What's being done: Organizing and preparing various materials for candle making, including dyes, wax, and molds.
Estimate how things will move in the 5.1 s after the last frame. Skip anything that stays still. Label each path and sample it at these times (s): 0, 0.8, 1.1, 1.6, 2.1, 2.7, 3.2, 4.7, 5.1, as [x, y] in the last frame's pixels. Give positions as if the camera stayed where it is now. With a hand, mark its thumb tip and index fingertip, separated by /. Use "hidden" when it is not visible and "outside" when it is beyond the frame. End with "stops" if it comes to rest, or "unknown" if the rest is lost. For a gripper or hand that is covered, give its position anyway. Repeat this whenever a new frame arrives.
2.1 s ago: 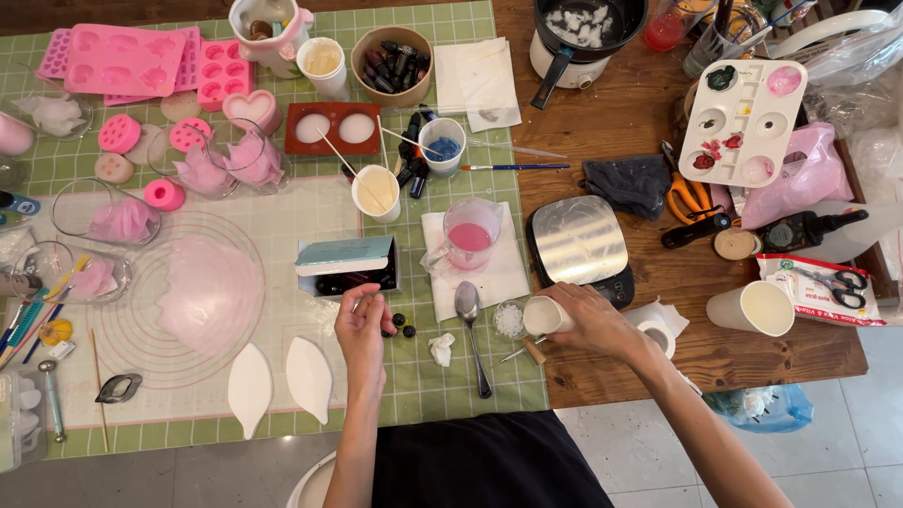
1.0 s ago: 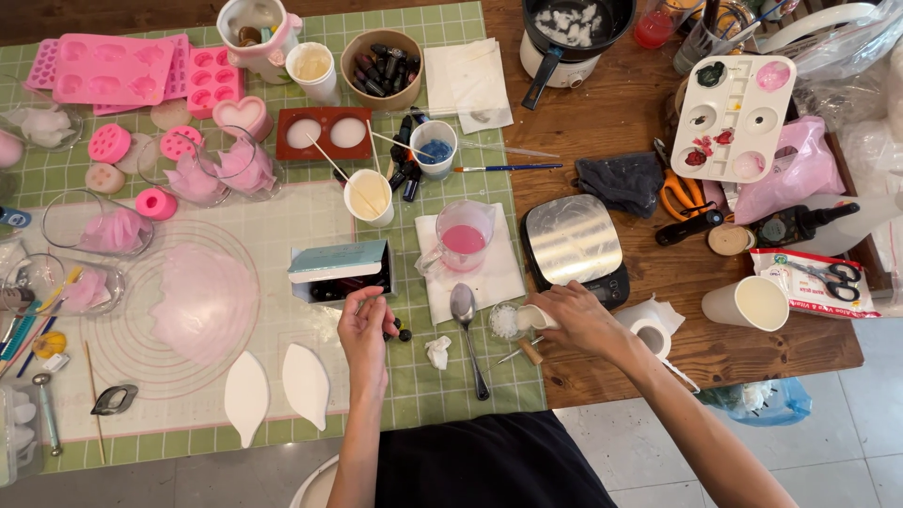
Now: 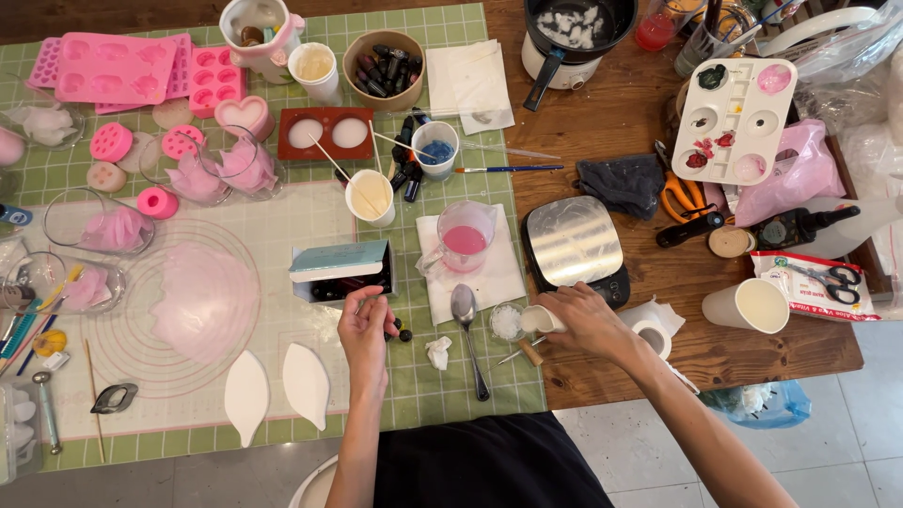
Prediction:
white paper cup of wax pellets: [540, 319] [542, 320] [551, 316] [611, 289] [678, 273] [685, 286] stops
small glass cup with wooden handle: [506, 323] [506, 323] [506, 323] [506, 323] [506, 323] [506, 323] [503, 325] [520, 292] [503, 282]
left hand: [383, 300]/[382, 291] [386, 299]/[384, 290] [384, 299]/[383, 290] [383, 300]/[382, 291] [388, 298]/[388, 290] [403, 297]/[402, 289] [405, 304]/[405, 296] [403, 309]/[404, 301] [399, 313]/[398, 304]
right hand: [548, 340]/[538, 302] [548, 344]/[536, 303] [550, 337]/[548, 294] [596, 290]/[627, 268] [666, 268]/[702, 261] [649, 292]/[682, 271] [521, 358]/[521, 358] [543, 320]/[547, 313] [525, 307]/[529, 301]

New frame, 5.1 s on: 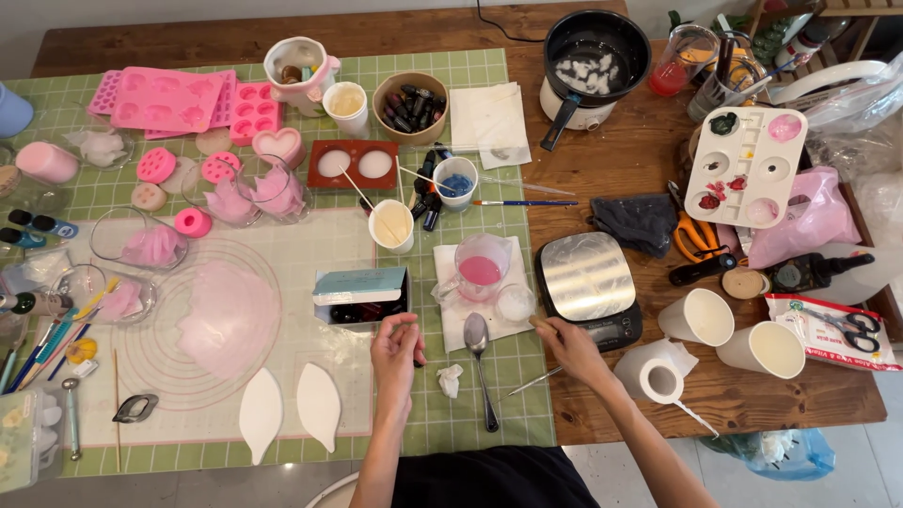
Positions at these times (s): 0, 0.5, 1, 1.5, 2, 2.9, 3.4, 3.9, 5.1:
glass with a few pink wax petals: [113, 295] [113, 295] [113, 295] [113, 295] [113, 295] [119, 251] [75, 176] [96, 187] [96, 187]
glass with pink wax petals: [144, 243] [144, 243] [144, 243] [144, 243] [144, 243] [144, 243] [144, 243] [144, 243] [127, 216]
left hand: [416, 326]/[416, 318] [421, 324]/[423, 320] [429, 327]/[429, 340] [272, 305]/[300, 333] [103, 362]/[136, 369] [127, 262]/[38, 217] [75, 184]/outside [125, 170]/[45, 130] [118, 260]/[50, 237]
right hand: [538, 329]/[542, 324] [556, 332]/[559, 314] [543, 316]/[541, 318] [486, 352]/[486, 355] [349, 362]/[346, 363] [397, 313]/[397, 313] [341, 313]/[342, 320] [336, 263]/[337, 273] [325, 274]/[326, 287]

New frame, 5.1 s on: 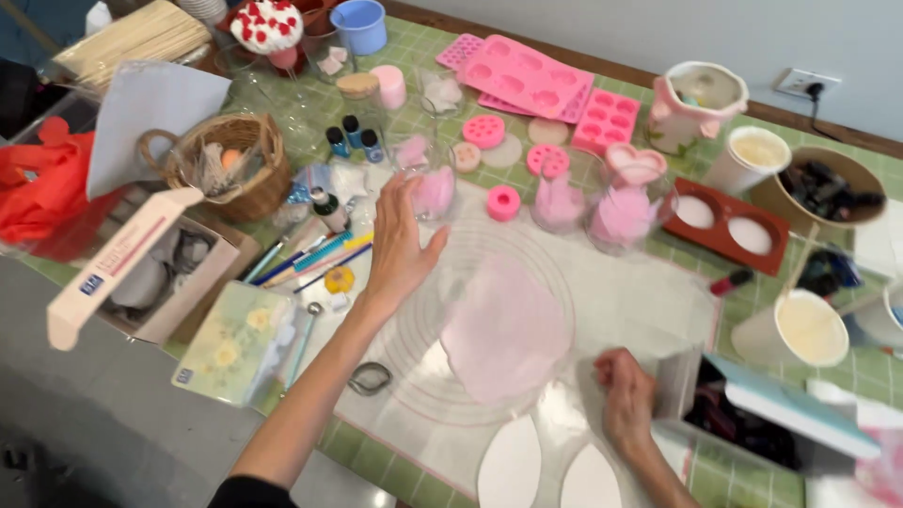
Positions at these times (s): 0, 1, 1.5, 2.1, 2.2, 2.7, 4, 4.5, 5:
glass with pink wax petals: [430, 190] [406, 193] stops
tin box with light blue hinged lid: [755, 416] [755, 416] [708, 412] [691, 404] [690, 401] [686, 379] [686, 373] [693, 376] [695, 380]
left hand: [449, 236]/[419, 183] [642, 498]/[655, 473] [705, 426]/[748, 424] [691, 418]/[721, 405] [701, 413]/[719, 405] [706, 393]/[704, 392] [710, 390]/[729, 388] [694, 411]/[707, 413] [697, 399]/[739, 394]
right hand: [623, 359]/[601, 371] outside outside/[776, 495] [773, 474]/[770, 455] [771, 447]/[771, 432] [732, 439]/[758, 419] [718, 434]/[750, 410] [746, 409]/[755, 400] [756, 403]/[766, 388]

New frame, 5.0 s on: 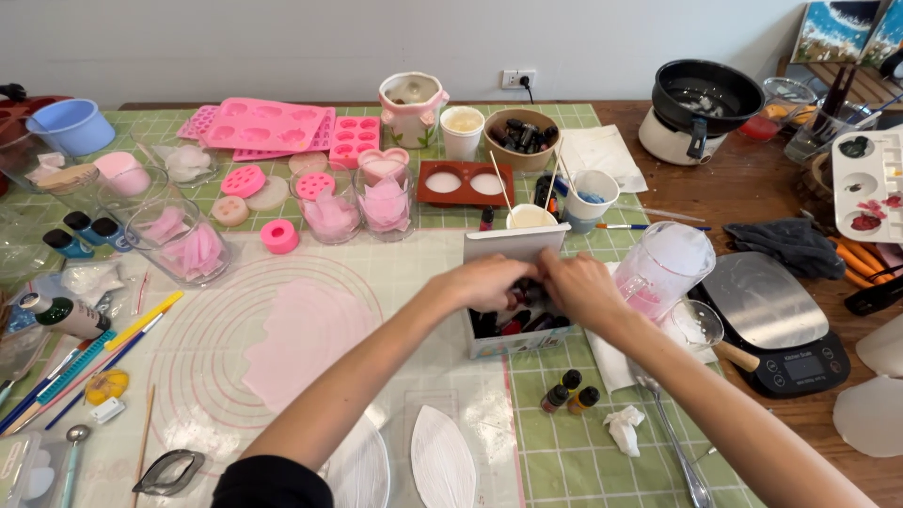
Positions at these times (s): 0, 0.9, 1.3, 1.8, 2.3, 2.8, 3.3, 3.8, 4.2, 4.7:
left hand: [511, 304]/[536, 284] [496, 306]/[497, 298] [509, 329]/[524, 323] [512, 329]/[515, 329] [520, 324]/[525, 316] [522, 317]/[526, 309] [504, 300]/[515, 289] [497, 305]/[508, 299] [494, 300]/[503, 299] [503, 304]/[515, 299]
right hand: [550, 284]/[550, 269] [534, 325]/[529, 319] [528, 310]/[527, 294] [550, 326]/[549, 317] [561, 319]/[545, 292] [563, 322]/[540, 286] [561, 305]/[534, 268] [529, 316]/[532, 296] [531, 295]/[520, 286] [543, 297]/[540, 284]

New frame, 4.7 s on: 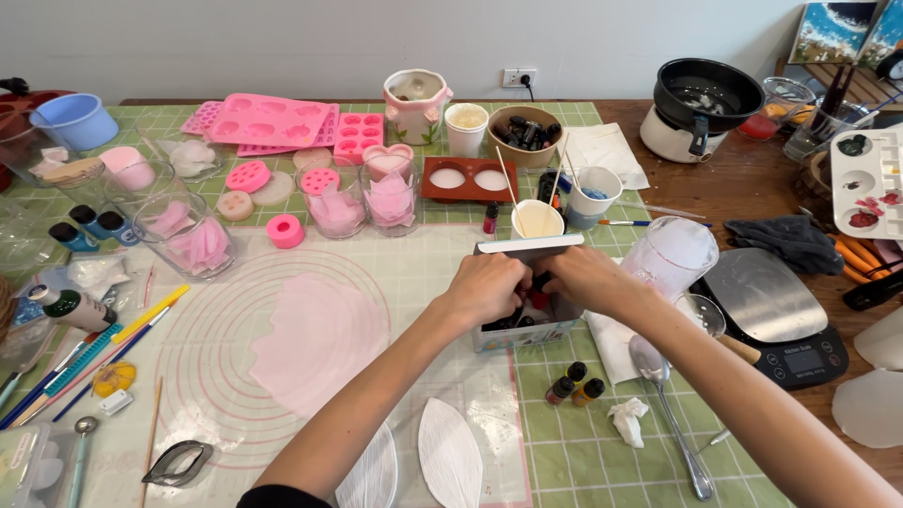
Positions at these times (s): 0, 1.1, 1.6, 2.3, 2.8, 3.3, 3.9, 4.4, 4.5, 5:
small red dye bottle with black cap: [559, 391] [559, 391] [559, 391] [559, 391] [559, 391] [559, 391] [559, 391] [551, 394] [552, 391] [556, 308]
left hand: [508, 297]/[520, 293] [519, 307]/[524, 309] [528, 281]/[530, 279] [530, 283]/[529, 280] [527, 287]/[526, 292] [526, 306]/[544, 309] [532, 318]/[544, 320] [518, 319]/[533, 324] [508, 317]/[522, 321] [491, 314]/[509, 321]
right hand: [548, 291]/[545, 278] [548, 287]/[567, 276] [560, 294]/[566, 272] [561, 289]/[565, 278] [558, 275]/[558, 268] [551, 271]/[549, 269] [569, 337]/[570, 332] [557, 408]/[544, 384] [558, 403]/[546, 379] [558, 319]/[553, 297]

